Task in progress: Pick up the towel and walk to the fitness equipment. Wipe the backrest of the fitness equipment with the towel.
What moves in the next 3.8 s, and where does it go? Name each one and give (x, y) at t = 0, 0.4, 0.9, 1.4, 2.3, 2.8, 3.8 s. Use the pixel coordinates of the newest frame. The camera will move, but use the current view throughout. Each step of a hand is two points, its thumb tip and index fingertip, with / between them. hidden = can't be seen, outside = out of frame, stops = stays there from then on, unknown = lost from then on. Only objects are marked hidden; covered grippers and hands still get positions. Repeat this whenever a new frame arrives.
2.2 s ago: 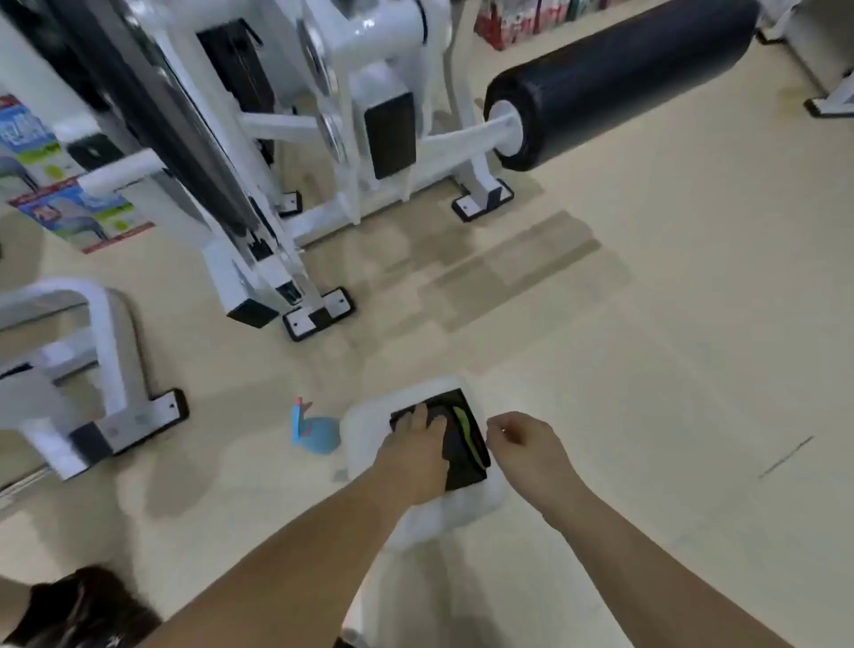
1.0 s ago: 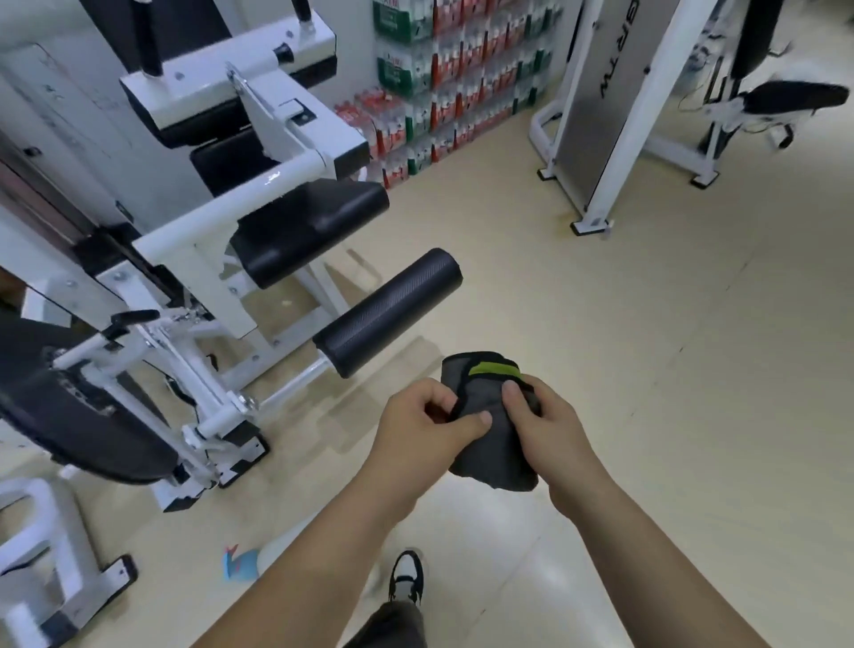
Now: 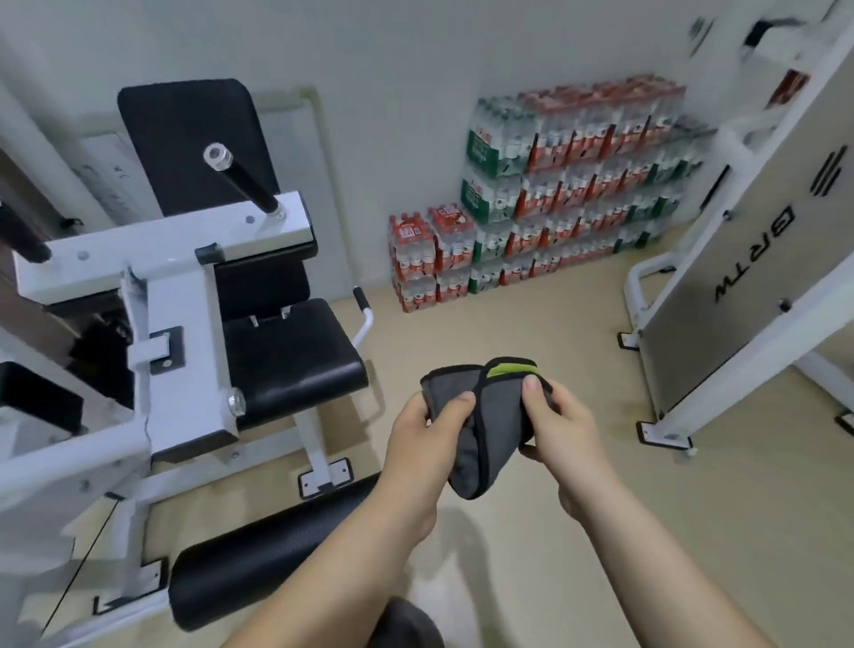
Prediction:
dark gray and green towel: (486, 421) (470, 258) (426, 160) (292, 138) (184, 95) (192, 115) (158, 75)
left hand: (467, 392)/(470, 387) (473, 257)/(460, 255) (432, 155)/(420, 147) (286, 127)/(279, 142) (191, 97)/(168, 98) (195, 118)/(172, 117) (154, 71)/(137, 73)
right hand: (529, 378)/(508, 380) (471, 237)/(466, 247) (435, 147)/(429, 162) (307, 116)/(309, 127) (210, 82)/(221, 88) (212, 82)/(222, 84) (213, 86)/(210, 85)

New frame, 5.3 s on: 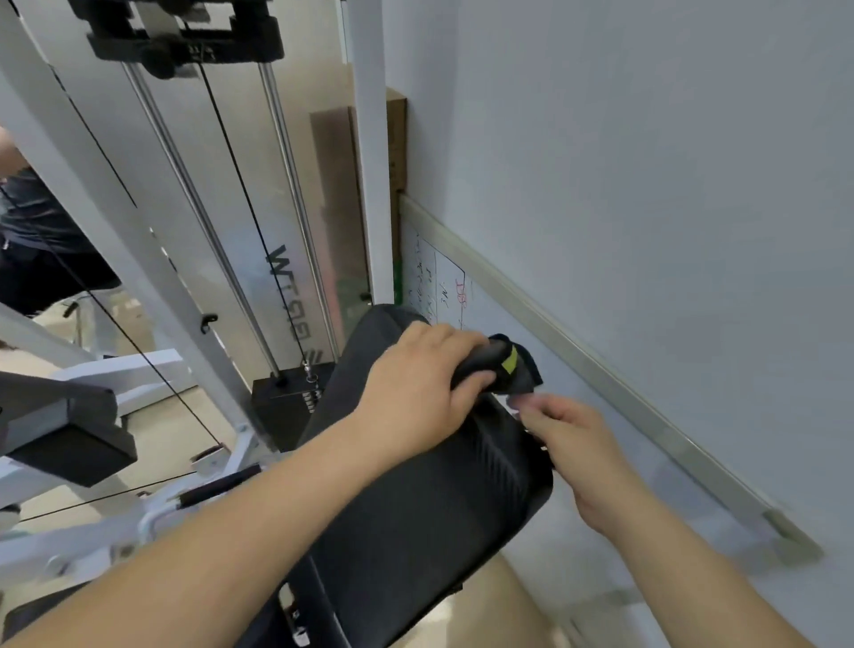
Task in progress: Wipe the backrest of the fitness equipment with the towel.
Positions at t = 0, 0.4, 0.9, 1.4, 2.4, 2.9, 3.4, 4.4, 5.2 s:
dark gray and green towel: (496, 366) (515, 444) (450, 545) (396, 352) (295, 475) (306, 559) (347, 556) (411, 468) (364, 328)
left hand: (490, 373)/(484, 344) (509, 466)/(484, 430) (460, 562)/(427, 541) (390, 369)/(373, 346) (292, 487)/(280, 485) (309, 569)/(299, 573) (347, 577)/(326, 566) (406, 495)/(380, 458) (355, 340)/(333, 322)
right hand: (517, 411)/(503, 412) (541, 449)/(526, 453) (514, 445)/(521, 414) (410, 350)/(419, 360) (332, 415)/(345, 389) (333, 434)/(343, 417) (447, 447)/(446, 393) (496, 431)/(472, 409) (434, 330)/(429, 328)

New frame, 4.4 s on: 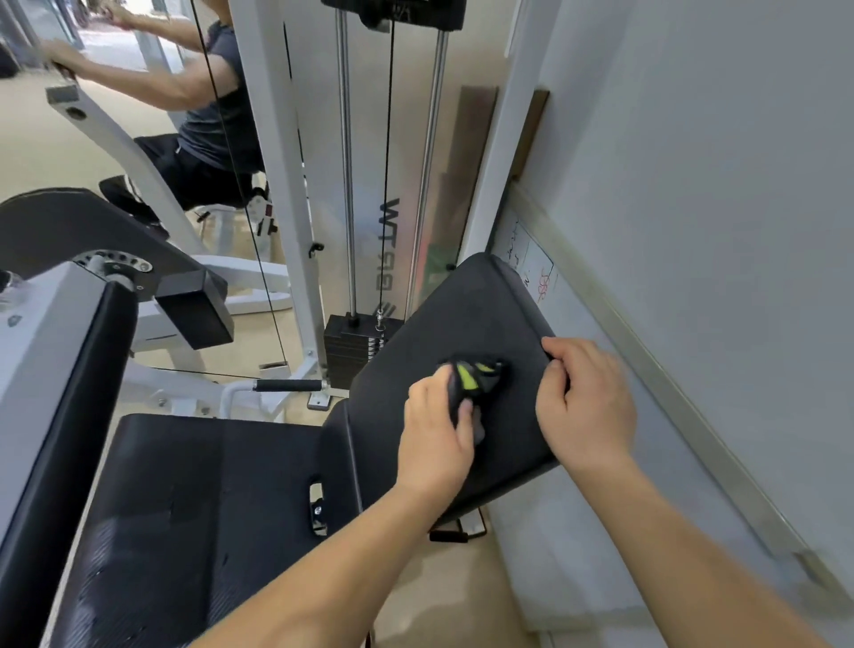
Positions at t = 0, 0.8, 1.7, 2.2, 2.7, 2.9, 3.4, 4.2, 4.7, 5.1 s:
dark gray and green towel: (474, 383) (462, 266) (459, 255) (417, 308) (425, 280) (425, 272) (400, 307) (359, 348) (329, 386) (313, 423)
left hand: (464, 402)/(450, 368) (453, 272)/(437, 254) (458, 249)/(467, 241) (425, 302)/(437, 301) (437, 265)/(431, 261) (418, 254)/(415, 255) (361, 337)/(356, 337) (336, 401)/(338, 401) (314, 422)/(314, 420) (304, 438)/(307, 435)
right hand: (562, 365)/(544, 345) (527, 277)/(521, 278) (477, 243)/(499, 256) (471, 251)/(478, 260) (419, 284)/(412, 249) (433, 280)/(431, 271) (413, 299)/(410, 300) (368, 343)/(380, 344) (335, 385)/(344, 384) (317, 422)/(327, 423)

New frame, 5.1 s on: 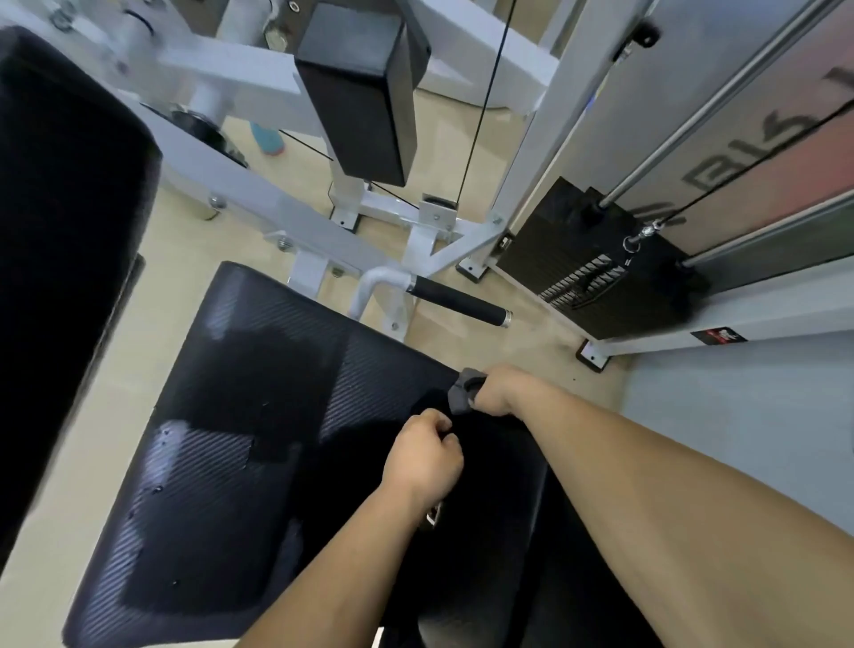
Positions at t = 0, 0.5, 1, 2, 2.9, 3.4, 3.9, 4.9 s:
dark gray and green towel: (466, 391) (525, 415) (461, 409) (534, 562) (482, 573) (493, 494) (490, 430) outside
left hand: (448, 433)/(454, 428) (463, 455)/(468, 448) (443, 486)/(442, 466) (534, 636)/(526, 595) (494, 617)/(480, 567) (509, 532)/(483, 481) (487, 437)/(482, 412) outside
right hand: (474, 401)/(485, 400) (548, 431)/(560, 428) (483, 421)/(481, 401) (592, 498)/(605, 482) (576, 495)/(589, 476) (530, 509)/(571, 474) (520, 509)/(539, 485) outside

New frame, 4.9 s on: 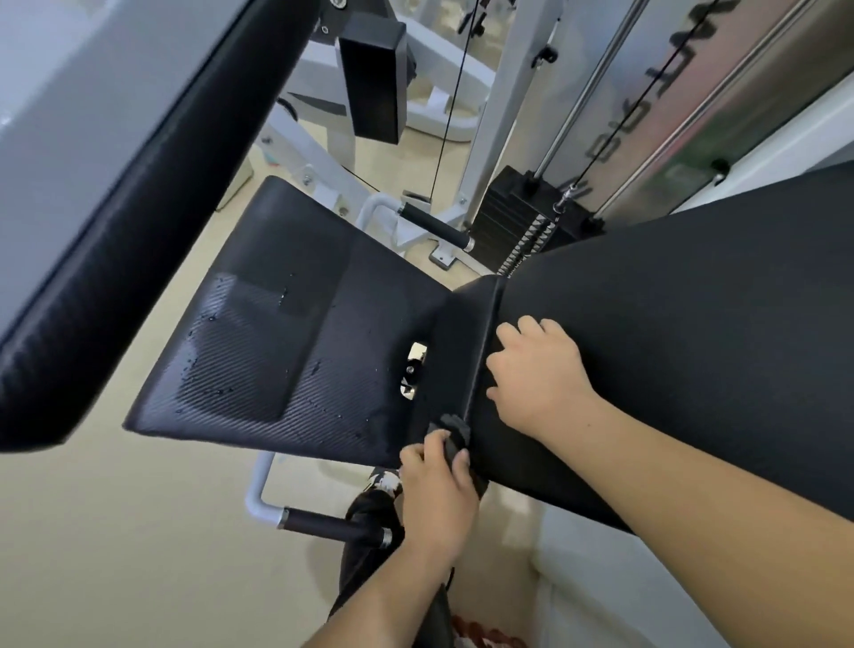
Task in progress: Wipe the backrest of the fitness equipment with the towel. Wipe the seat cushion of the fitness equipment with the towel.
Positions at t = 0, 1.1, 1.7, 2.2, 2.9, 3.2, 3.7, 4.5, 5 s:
dark gray and green towel: (451, 436) (430, 450) (544, 441) (512, 401) (538, 537) (689, 601) (426, 580) (371, 406) (352, 366)
left hand: (461, 455)/(447, 438) (411, 441)/(404, 445) (548, 446)/(523, 413) (508, 413)/(496, 395) (506, 490)/(501, 491) (666, 574)/(680, 558) (429, 519)/(432, 524) (362, 438)/(363, 415) (342, 373)/(347, 346)
right hand: (487, 384)/(494, 374) (554, 475)/(565, 481) (706, 522)/(720, 569) (708, 515)/(718, 541) (627, 616)/(614, 610) outside/(759, 644) (454, 539)/(436, 550) (377, 443)/(381, 415) (358, 401)/(360, 366)

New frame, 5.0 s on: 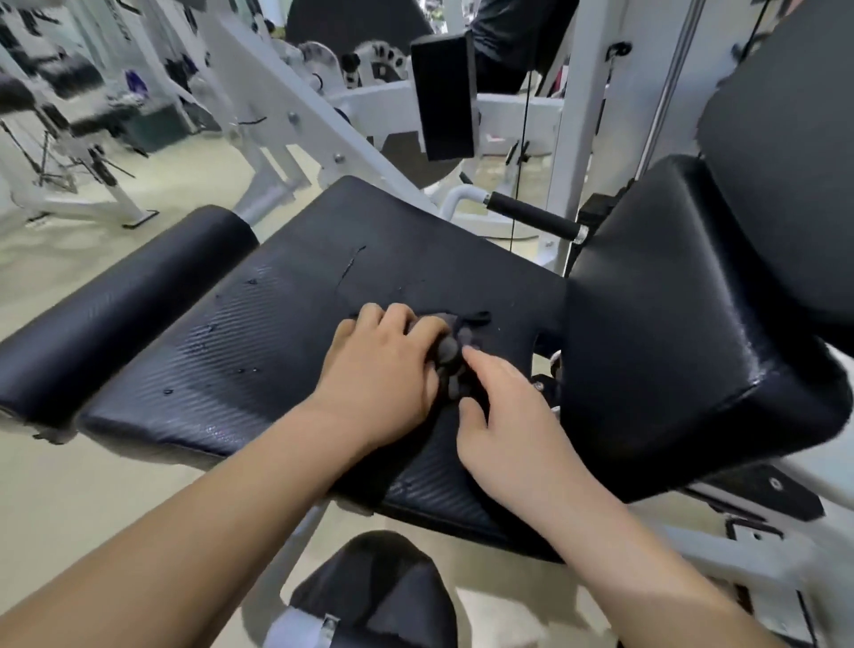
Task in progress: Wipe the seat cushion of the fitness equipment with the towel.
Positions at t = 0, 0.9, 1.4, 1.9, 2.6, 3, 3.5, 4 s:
dark gray and green towel: (451, 350) (409, 415) (444, 477) (327, 412) (382, 385) (252, 310) (333, 272) (372, 225)
left hand: (436, 358)/(440, 320) (350, 486)/(319, 476) (361, 533)/(341, 457) (308, 513)/(270, 404) (395, 418)/(381, 352) (243, 339)/(219, 304) (336, 288)/(319, 254) (359, 226)/(349, 202)
right hand: (467, 397)/(465, 341) (392, 387)/(413, 389) (452, 529)/(473, 495) (342, 436)/(356, 418) (426, 327)/(406, 313) (359, 345)/(380, 323) (383, 331)/(386, 317) (395, 297)/(426, 271)

